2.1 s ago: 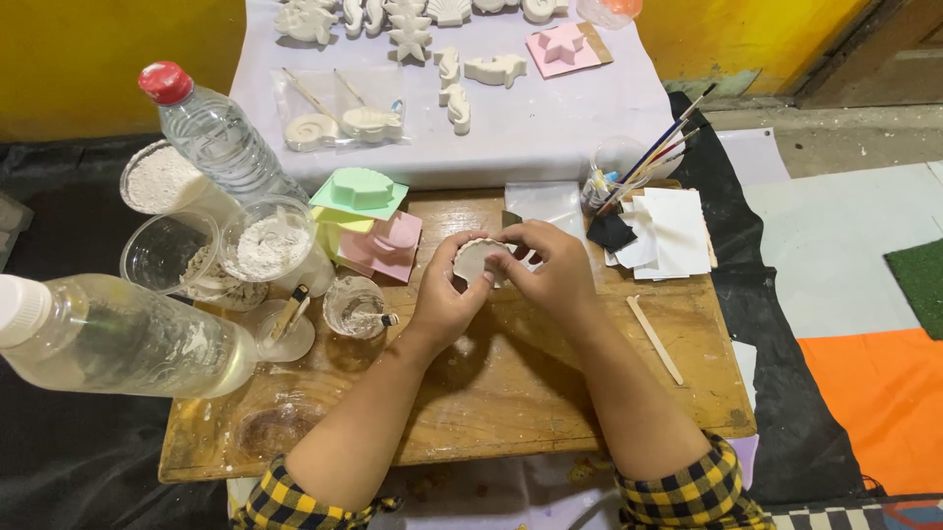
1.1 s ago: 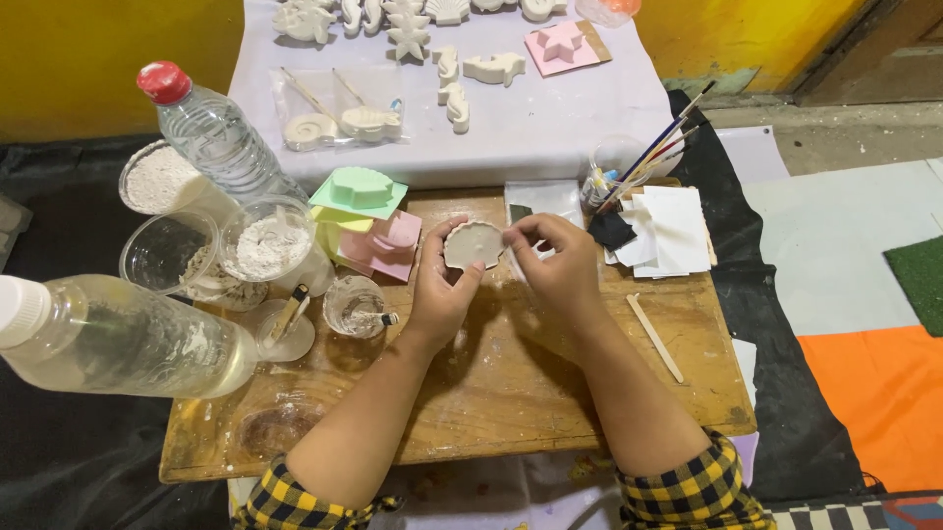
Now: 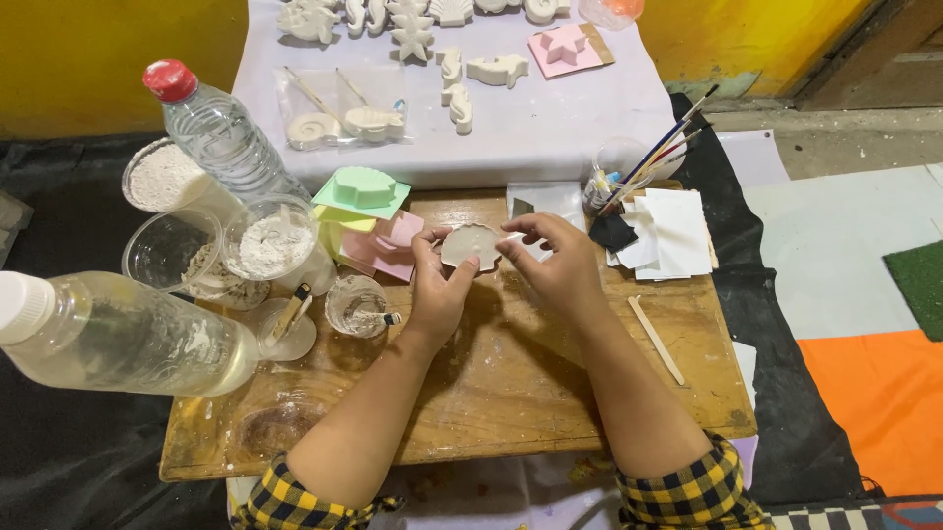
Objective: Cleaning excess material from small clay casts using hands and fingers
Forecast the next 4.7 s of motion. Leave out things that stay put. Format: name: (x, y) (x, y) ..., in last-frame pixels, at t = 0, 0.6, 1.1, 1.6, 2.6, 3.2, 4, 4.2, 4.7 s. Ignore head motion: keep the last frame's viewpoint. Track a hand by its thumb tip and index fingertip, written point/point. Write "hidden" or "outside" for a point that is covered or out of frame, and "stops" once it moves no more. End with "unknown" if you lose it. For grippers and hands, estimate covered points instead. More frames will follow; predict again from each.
small dark sandpaper piece: (523, 208) (521, 211) (524, 218) (535, 205) (526, 206) (530, 211) (512, 229) (523, 219) (512, 238)
left hand: (477, 258)/(450, 232) (474, 256)/(446, 218) (457, 248)/(436, 219) (471, 255)/(452, 219) (473, 257)/(450, 228) stops
right hand: (498, 241)/(504, 227) (493, 247)/(505, 234) (522, 222)/(517, 246) (520, 226)/(521, 232) (503, 234)/(509, 227) (515, 228)/(523, 237) (495, 248)/(500, 252) (513, 230)/(514, 242) (509, 242)/(508, 243)

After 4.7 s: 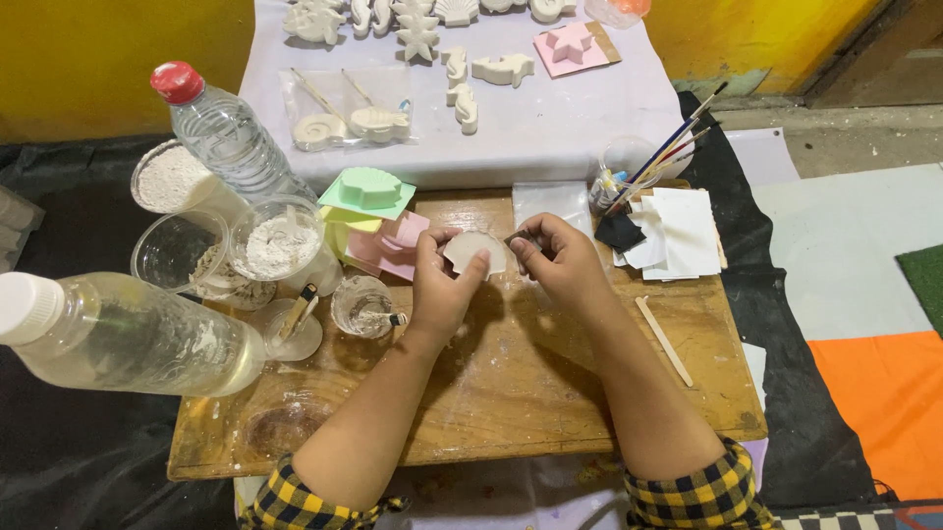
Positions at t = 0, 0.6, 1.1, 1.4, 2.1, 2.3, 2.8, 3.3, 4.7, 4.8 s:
white shell-shaped clay cast: (476, 253) (485, 270) (486, 272) (489, 271) (497, 281) (491, 277) (496, 280) (492, 278) (497, 281) (499, 283)
small dark sandpaper piece: (517, 238) (508, 258) hidden hidden hidden hidden hidden hidden hidden hidden
left hand: (484, 259)/(454, 235) (508, 287)/(474, 248) (510, 292)/(479, 250) (514, 293)/(483, 251) (521, 305)/(493, 259) (516, 298)/(489, 255) (522, 306)/(496, 260) (516, 297)/(489, 255) (523, 305)/(494, 261) (526, 307)/(497, 261)
right hand: (514, 243)/(513, 244) (510, 255)/(519, 253) (510, 260)/(517, 257) (514, 261)/(519, 258) (513, 262)/(519, 259) (516, 270)/(522, 265) (514, 266)/(519, 263) (520, 273)/(530, 265) (518, 265)/(527, 260) (520, 265)/(527, 260)

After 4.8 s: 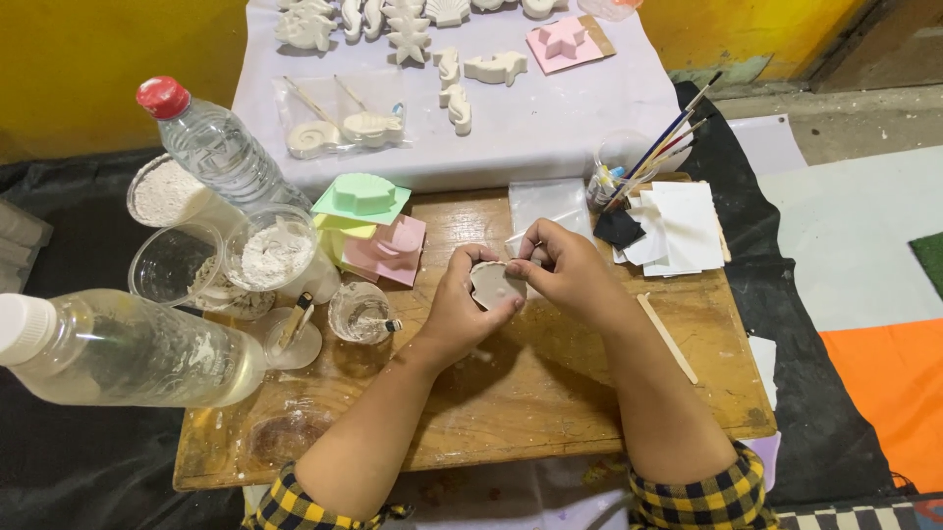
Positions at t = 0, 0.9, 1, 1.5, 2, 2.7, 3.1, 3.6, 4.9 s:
white shell-shaped clay cast: (495, 284) (507, 301) (507, 301) (505, 300) (515, 309) (492, 281) (471, 266) (484, 265) (485, 261)
small dark sandpaper piece: hidden hidden hidden hidden hidden (539, 239) (506, 229) (513, 226) (510, 222)
left hand: (522, 308)/(493, 261) (530, 338)/(512, 284) (529, 332)/(511, 278) (527, 329)/(511, 276) (530, 342)/(518, 289) (517, 301)/(489, 256) (492, 268)/(471, 239) (500, 279)/(483, 234) (499, 277)/(484, 230)
right hand: (515, 265)/(522, 260) (513, 277)/(516, 269) (512, 275)/(517, 268) (523, 275)/(523, 268) (511, 278)/(512, 271) (540, 244)/(533, 227) (501, 248)/(492, 246) (497, 253)/(500, 250) (500, 248)/(500, 241)

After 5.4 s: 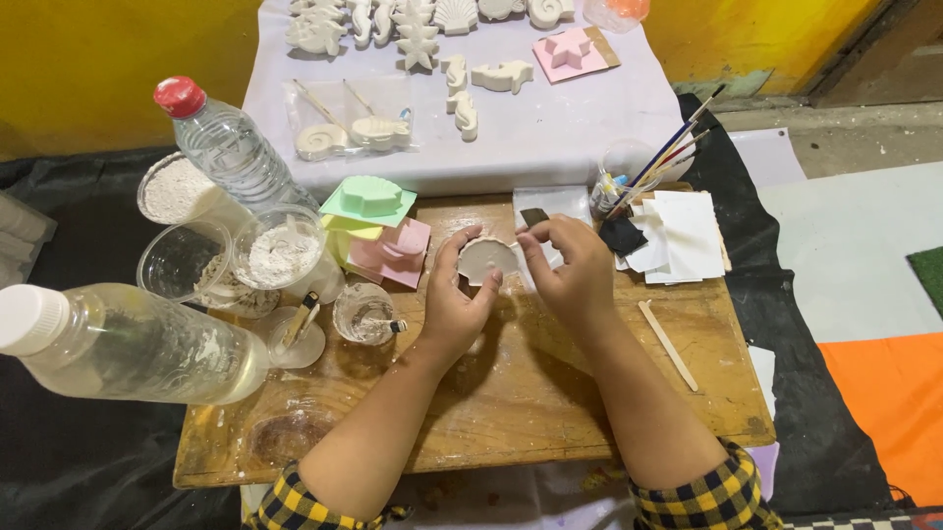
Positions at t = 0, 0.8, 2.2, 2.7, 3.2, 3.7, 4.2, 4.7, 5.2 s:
white shell-shaped clay cast: (486, 261) (477, 254) (490, 264) (495, 265) (492, 266) (475, 262) (484, 268) (488, 274) (493, 281)
small dark sandpaper piece: (533, 216) (532, 209) (510, 223) (525, 225) (518, 228) (526, 232) (518, 244) (517, 248) (519, 259)
left hand: (498, 276)/(478, 229) (494, 269)/(468, 228) (504, 283)/(480, 249) (504, 281)/(479, 245) (504, 291)/(482, 237) (470, 266)/(463, 226) (505, 280)/(483, 232) (511, 285)/(491, 236) (522, 298)/(503, 251)
right hand: (518, 233)/(523, 243) (513, 239)/(518, 234) (499, 255)/(499, 236) (511, 246)/(520, 248) (508, 247)/(513, 247) (515, 239)/(522, 257) (515, 247)/(515, 248) (514, 253)/(517, 252) (513, 261)/(522, 263)

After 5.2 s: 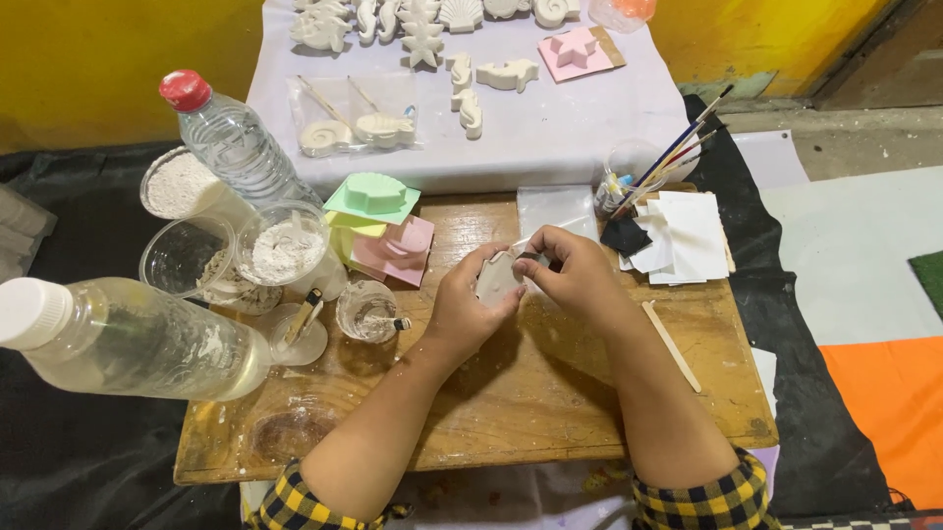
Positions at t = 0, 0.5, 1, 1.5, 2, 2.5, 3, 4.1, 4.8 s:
white shell-shaped clay cast: (498, 280) (497, 276) (499, 282) (511, 299) (511, 299) (513, 306) (512, 295) (515, 302) (512, 309)
small dark sandpaper piece: (525, 258) (525, 244) (524, 267) (520, 267) (524, 278) (519, 278) (535, 255) hidden hidden
left hand: (527, 297)/(508, 249) (518, 289)/(502, 239) (525, 301)/(511, 253) (536, 320)/(528, 270) (536, 317)/(526, 266) (536, 328)/(531, 278) (533, 320)/(525, 270) (535, 321)/(521, 286) (535, 328)/(522, 296)
right hand: (519, 260)/(527, 262) (530, 245)/(528, 248) (523, 270)/(528, 268) (520, 271)/(523, 264) (529, 281)/(530, 275) (523, 279)/(525, 272) (540, 252)/(544, 246) (528, 278)/(528, 274) (516, 291)/(522, 283)

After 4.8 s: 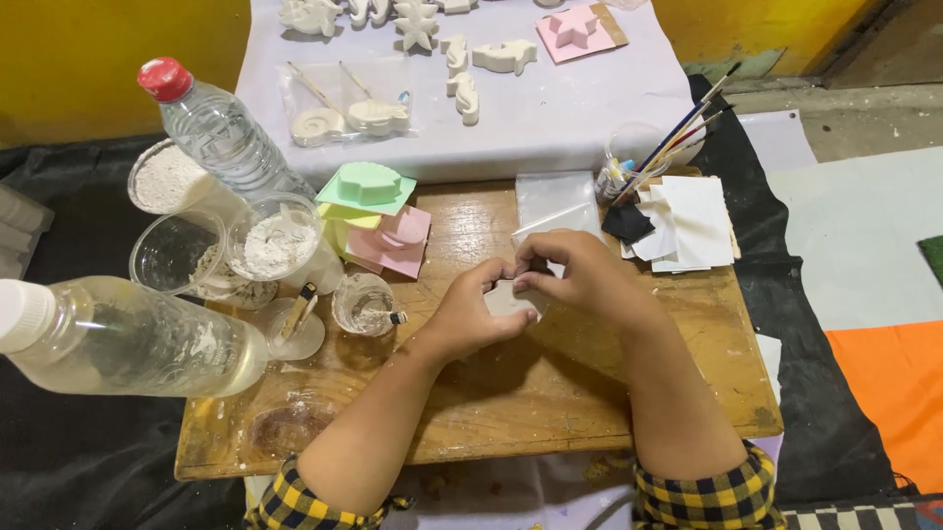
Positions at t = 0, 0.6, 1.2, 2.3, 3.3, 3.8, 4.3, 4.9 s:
white shell-shaped clay cast: (511, 300) (516, 307) (512, 304) (515, 301) (498, 286) (503, 289) (498, 271) (497, 263)
small dark sandpaper piece: hidden hidden hidden hidden hidden hidden (539, 234) (517, 233)
left hand: (535, 320)/(522, 287) (542, 328)/(529, 294) (535, 330)/(522, 291) (538, 323)/(525, 289) (525, 300)/(508, 261) (527, 303)/(513, 268) (511, 272)/(500, 248) (475, 243)/(474, 250)
right hand: (515, 282)/(520, 274) (509, 283)/(511, 275) (522, 280)/(524, 273) (520, 278)/(524, 273) (516, 260)/(521, 259) (525, 262)/(527, 260) (552, 238)/(541, 214) (508, 263)/(518, 256)

